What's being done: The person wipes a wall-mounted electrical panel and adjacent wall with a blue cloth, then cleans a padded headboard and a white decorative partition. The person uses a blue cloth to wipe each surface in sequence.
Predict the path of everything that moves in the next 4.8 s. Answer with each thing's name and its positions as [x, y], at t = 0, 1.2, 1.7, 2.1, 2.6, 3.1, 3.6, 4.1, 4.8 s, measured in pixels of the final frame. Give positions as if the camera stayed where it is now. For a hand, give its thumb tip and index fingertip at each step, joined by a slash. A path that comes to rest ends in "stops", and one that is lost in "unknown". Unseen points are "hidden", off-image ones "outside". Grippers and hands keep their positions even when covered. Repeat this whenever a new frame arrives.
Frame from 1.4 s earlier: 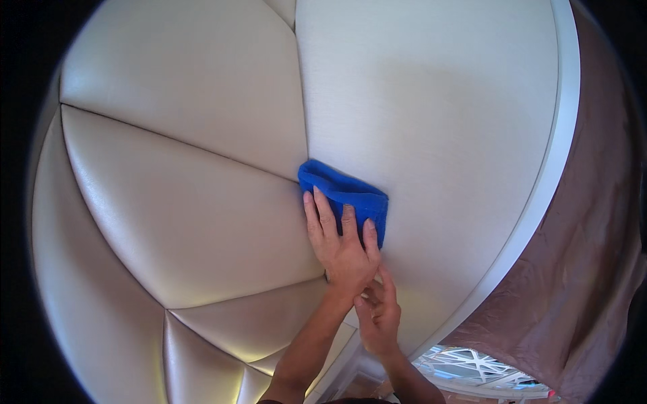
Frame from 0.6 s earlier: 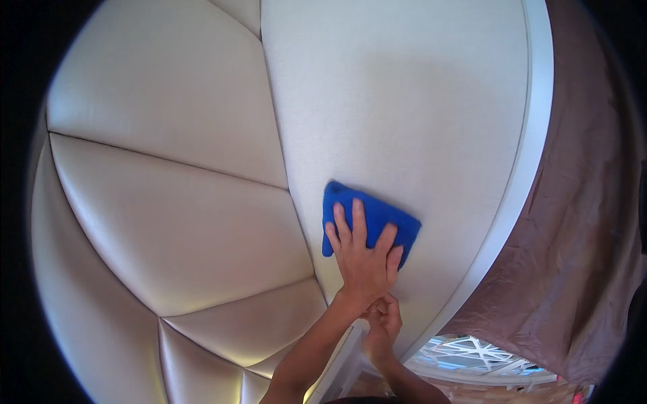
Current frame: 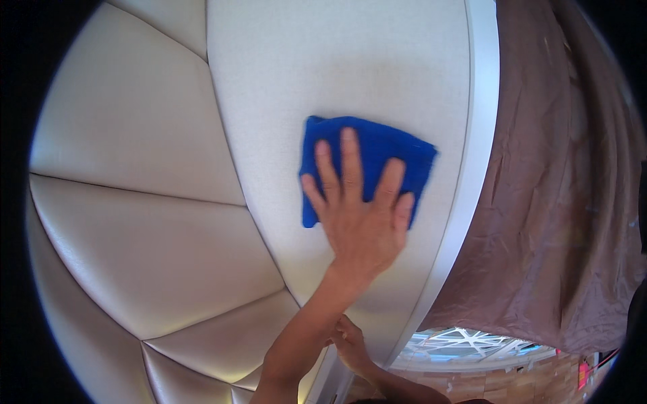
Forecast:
blue cloth: [366, 167] [400, 302] [374, 257] [353, 231] [337, 290] [279, 149] [302, 266] [340, 294] [399, 310]
left hand: [407, 194]/[395, 165] [422, 318]/[424, 311] [405, 283]/[393, 268] [389, 259]/[370, 237] [365, 302]/[352, 289] [322, 160]/[288, 124] [331, 280]/[307, 258] [365, 308]/[352, 291] [421, 322]/[420, 316]
right hand: [329, 327]/[324, 317] [327, 358]/[325, 349] [322, 367]/[320, 358] [323, 369]/[320, 360] [324, 373]/[324, 364] [315, 356]/[311, 353] [334, 349]/[330, 349] [349, 355]/[348, 356] [355, 356]/[357, 345]

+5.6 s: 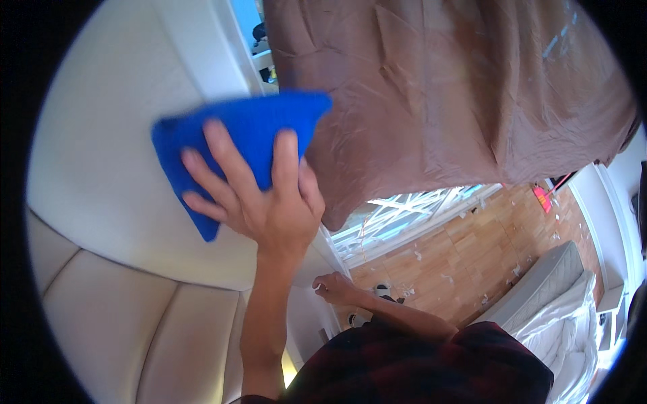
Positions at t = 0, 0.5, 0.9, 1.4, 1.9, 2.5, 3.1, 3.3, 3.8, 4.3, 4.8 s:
blue cloth: [241, 146] [309, 260] [350, 309] [412, 275] [428, 270] [413, 286] [403, 265] [399, 263] [391, 259] [383, 259] [403, 231]
left hand: [299, 156]/[292, 128] [322, 263]/[324, 256] [340, 306]/[333, 300] [393, 275]/[399, 266] [427, 265]/[424, 262] [406, 279]/[411, 281] [399, 266]/[402, 265] [392, 264]/[395, 262] [389, 266]/[389, 263] [382, 261]/[381, 258] [402, 247]/[403, 239]
right hand: [317, 291]/[315, 288] [336, 294]/[334, 291] [369, 293]/[366, 288] [422, 268]/[421, 256] [426, 265]/[426, 253] [411, 290]/[417, 279] [403, 275]/[403, 261] [401, 262]/[398, 258] [393, 262]/[391, 259] [390, 264]/[386, 259] [409, 228]/[406, 227]

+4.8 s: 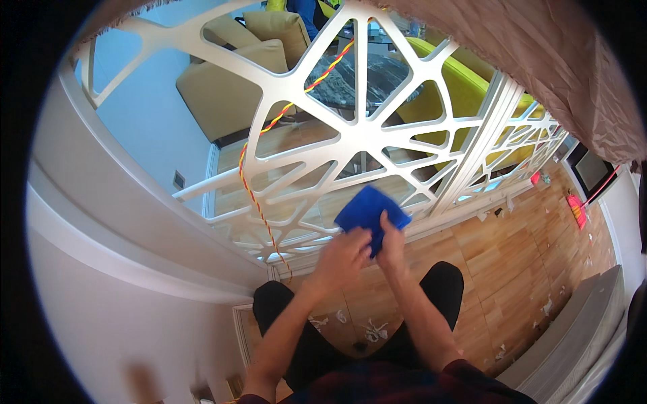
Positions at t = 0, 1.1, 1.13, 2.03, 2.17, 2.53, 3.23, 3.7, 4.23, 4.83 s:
blue cloth: [370, 216] [364, 131] [366, 133] [408, 78] [408, 69] [396, 62] [430, 72] [448, 130] [389, 147] [338, 162]
left hand: [362, 251]/[365, 234] [321, 163]/[322, 139] [320, 164]/[321, 139] [314, 166]/[316, 139] [315, 164]/[319, 139] [314, 164]/[316, 142] [316, 164]/[316, 142] [316, 165]/[316, 142] [317, 165]/[317, 141] [309, 154]/[306, 135]
right hand: [384, 212]/[379, 210] [349, 158]/[354, 123] [351, 164]/[354, 130] [375, 101]/[415, 65] [366, 88]/[418, 51] [360, 84]/[387, 36] [406, 92]/[432, 50] [420, 145]/[452, 120] [366, 168]/[383, 134] [326, 183]/[325, 152]

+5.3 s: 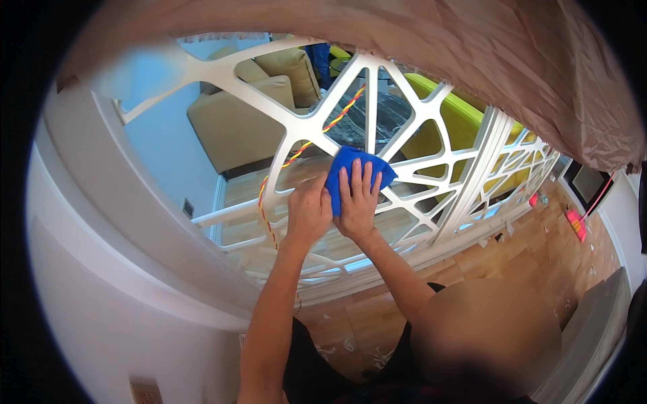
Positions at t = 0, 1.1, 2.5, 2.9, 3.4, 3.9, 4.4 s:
blue cloth: [358, 176] [286, 139] [364, 193] [308, 220] [337, 218] [324, 233] [250, 244]
left hand: [323, 189]/[327, 174] [284, 200]/[272, 181] [259, 200]/[251, 199] [272, 205]/[253, 197] [271, 210]/[254, 198] [263, 221]/[256, 194] [249, 222]/[248, 197]
right hand: [335, 197]/[342, 166] [281, 167]/[259, 139] [360, 212]/[347, 191] [312, 238]/[291, 225] [346, 228]/[325, 217] [333, 247]/[314, 236] [256, 267]/[240, 255]

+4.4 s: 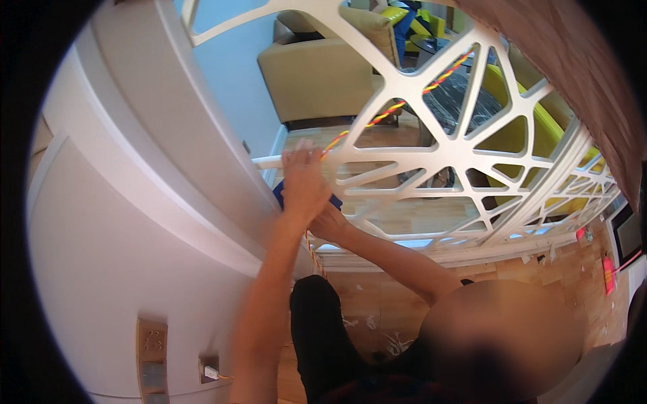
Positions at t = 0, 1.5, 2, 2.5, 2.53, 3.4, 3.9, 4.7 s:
blue cloth: [305, 198] [279, 160] [345, 153] [409, 158] [412, 158] [443, 167] [435, 120] [498, 70]
left hand: [314, 175]/[318, 149] [331, 181]/[330, 159] [313, 156]/[313, 138] [327, 152]/[321, 151] [327, 152]/[320, 152] [342, 161]/[328, 147] stops
right hand: [306, 222]/[293, 207] [284, 184]/[263, 165] [340, 179]/[329, 158] [406, 178]/[408, 151] [409, 179]/[413, 151] [444, 196]/[453, 162] [424, 152]/[438, 116] [479, 93]/[500, 71]

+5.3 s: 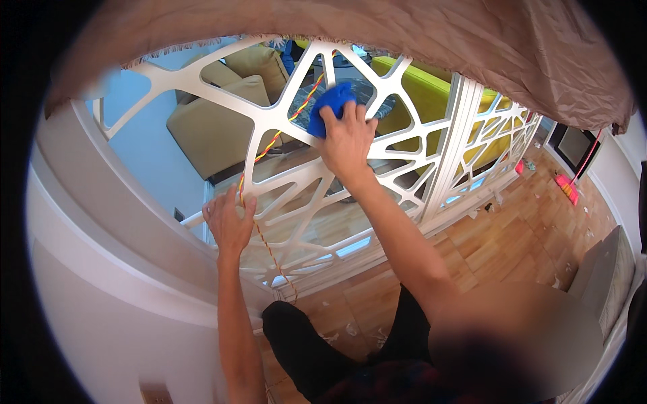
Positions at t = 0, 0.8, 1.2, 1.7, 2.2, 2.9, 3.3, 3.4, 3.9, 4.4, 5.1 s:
blue cloth: [332, 109] [339, 121] [346, 90] [397, 113] [368, 139] [406, 116] [384, 113] [377, 120] [443, 125] [430, 117] [401, 90]
left hand: [253, 201]/[235, 186] [319, 168]/[314, 162] [324, 164]/[313, 161] [324, 163]/[314, 159] [325, 163]/[313, 160] [326, 164]/[314, 159] [325, 164]/[313, 161] [326, 163]/[314, 161] [384, 163]/[386, 144] [392, 151]/[394, 130] [404, 146]/[392, 126]
right hand: [330, 130]/[326, 115] [350, 138]/[346, 123] [357, 105]/[353, 84] [397, 132]/[401, 112] [375, 156]/[371, 133] [419, 120]/[411, 109] [388, 118]/[381, 103] [385, 134]/[380, 113] [437, 145]/[445, 118] [440, 127]/[439, 113] [402, 110]/[398, 90]

